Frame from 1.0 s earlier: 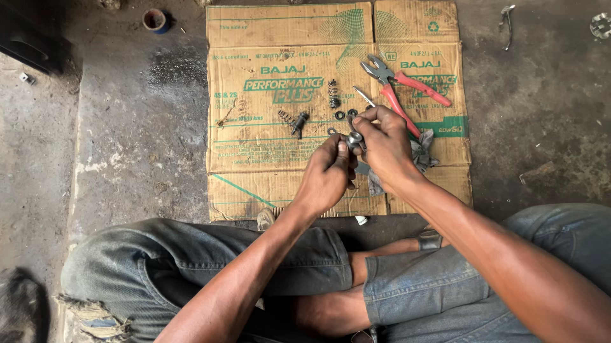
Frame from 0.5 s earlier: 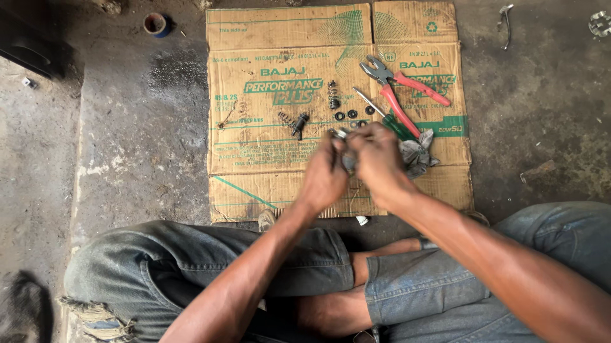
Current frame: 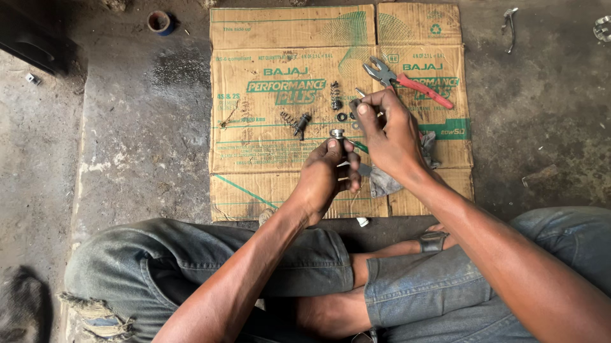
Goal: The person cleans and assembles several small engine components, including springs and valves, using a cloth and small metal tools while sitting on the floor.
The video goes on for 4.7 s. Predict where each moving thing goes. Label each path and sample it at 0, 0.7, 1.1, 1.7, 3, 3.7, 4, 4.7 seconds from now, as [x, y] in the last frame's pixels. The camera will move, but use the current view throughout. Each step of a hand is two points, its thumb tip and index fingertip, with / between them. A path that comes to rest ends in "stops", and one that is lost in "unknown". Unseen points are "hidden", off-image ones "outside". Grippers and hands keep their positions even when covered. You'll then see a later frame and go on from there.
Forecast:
small silver metal valve piston: [339, 143] [330, 138] [328, 138] [331, 137] stops
left hand: [333, 138]/[351, 151] [331, 138]/[348, 137] [331, 141]/[338, 130] [332, 141]/[341, 129] [336, 142]/[344, 130] [336, 142]/[349, 138] [339, 146]/[352, 131] [338, 140]/[353, 133]
right hand: [363, 107]/[365, 108] [338, 141]/[337, 132] [338, 142]/[337, 134] [339, 142]/[338, 132] [334, 150]/[333, 140] [344, 131]/[347, 119] [335, 157]/[330, 145] [343, 130]/[346, 118]

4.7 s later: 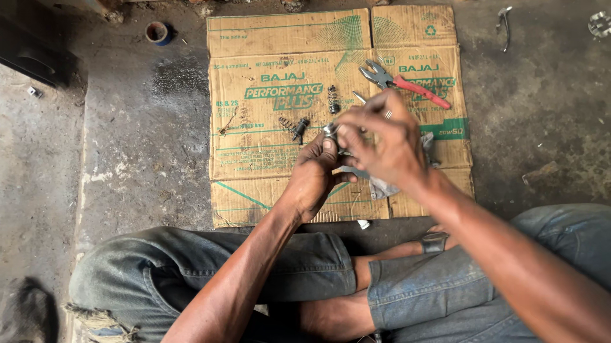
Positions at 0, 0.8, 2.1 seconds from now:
left hand: [335, 141]/[350, 134] [332, 140]/[346, 150] [339, 158]/[348, 142]
right hand: [339, 132]/[342, 120] [364, 124]/[363, 113] [341, 141]/[342, 131]

